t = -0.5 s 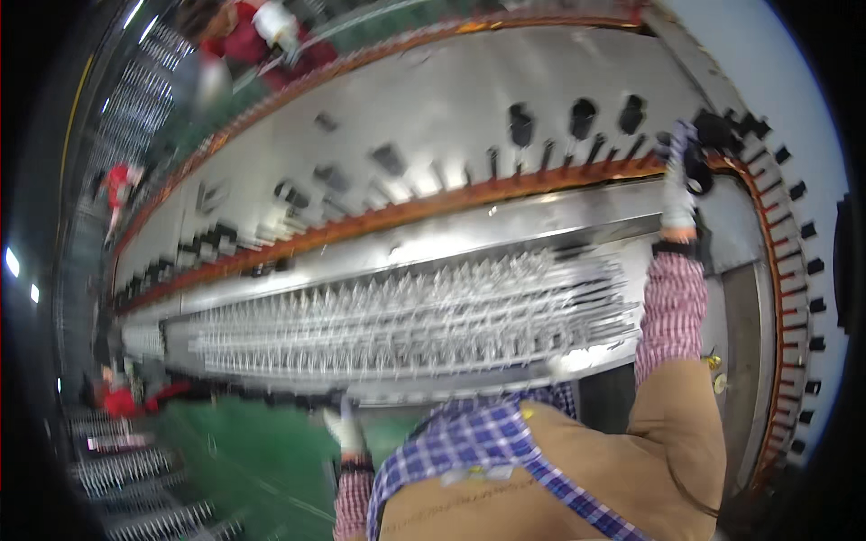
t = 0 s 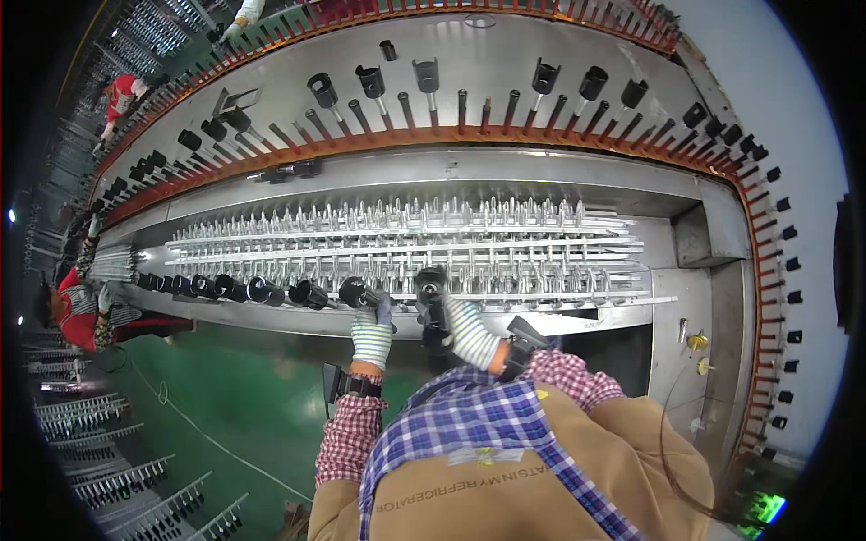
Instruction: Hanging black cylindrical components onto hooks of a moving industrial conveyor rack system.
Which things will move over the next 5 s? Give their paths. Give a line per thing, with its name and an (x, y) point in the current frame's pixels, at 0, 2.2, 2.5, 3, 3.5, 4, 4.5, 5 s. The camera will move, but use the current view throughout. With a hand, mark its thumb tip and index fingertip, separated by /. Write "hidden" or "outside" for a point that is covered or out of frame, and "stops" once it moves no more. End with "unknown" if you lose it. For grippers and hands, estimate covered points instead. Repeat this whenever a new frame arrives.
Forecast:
long metal peg rack: (345, 307) (319, 331) (353, 303) (361, 292) (351, 287) (315, 280) (252, 309) (251, 381)
black cylindrical component: (430, 284) (385, 297) (385, 297) (385, 297) (385, 297) (361, 290) (247, 322) (184, 383)
black cylindrical component: (436, 333) (443, 306) (443, 306) (443, 306) (443, 306) (422, 301) (333, 332) (179, 352)
black cylindrical component: hidden (754, 164) (623, 244) (510, 313) (487, 314) (487, 310) (501, 339) (183, 274)
black cylindrical component: hidden (745, 186) (628, 282) (499, 357) (553, 329) (545, 333) (576, 416) (161, 176)
left hand: (386, 297)/(385, 312) (345, 327)/(332, 314) (376, 286)/(372, 277) (378, 289)/(375, 281) (372, 297)/(367, 285) (308, 265)/(300, 262) (250, 307)/(244, 308) (254, 367)/(250, 359)
right hand: (442, 314)/(437, 295) (737, 162)/(735, 162) (616, 267)/(606, 260) (512, 323)/(502, 324) (523, 337)/(528, 337) (513, 345)/(527, 335) (598, 412)/(623, 397) (269, 357)/(249, 339)

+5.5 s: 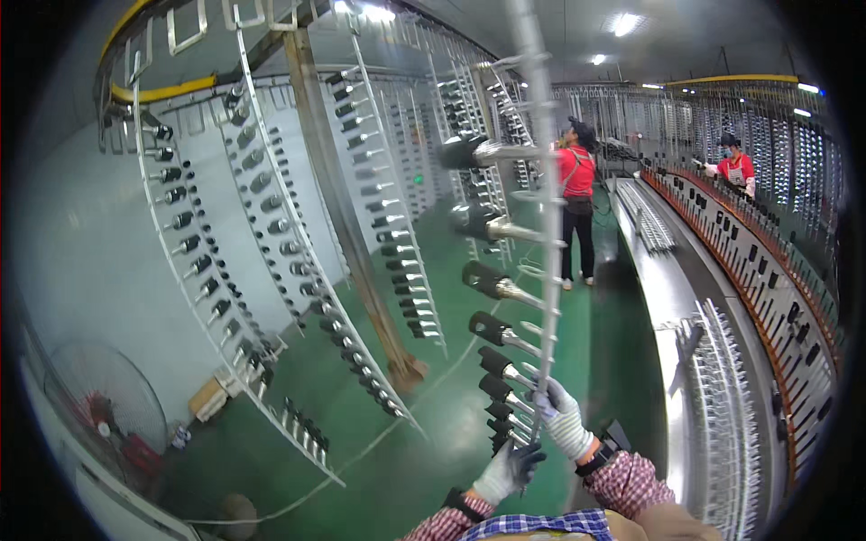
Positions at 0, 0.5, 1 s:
long metal peg rack: (544, 379) (391, 240) (389, 228)
left hand: (513, 440)/(538, 446) (422, 445)/(431, 443) (442, 426)/(447, 422)
right hand: (537, 397)/(538, 379) (385, 243)/(383, 236) (390, 235)/(386, 225)

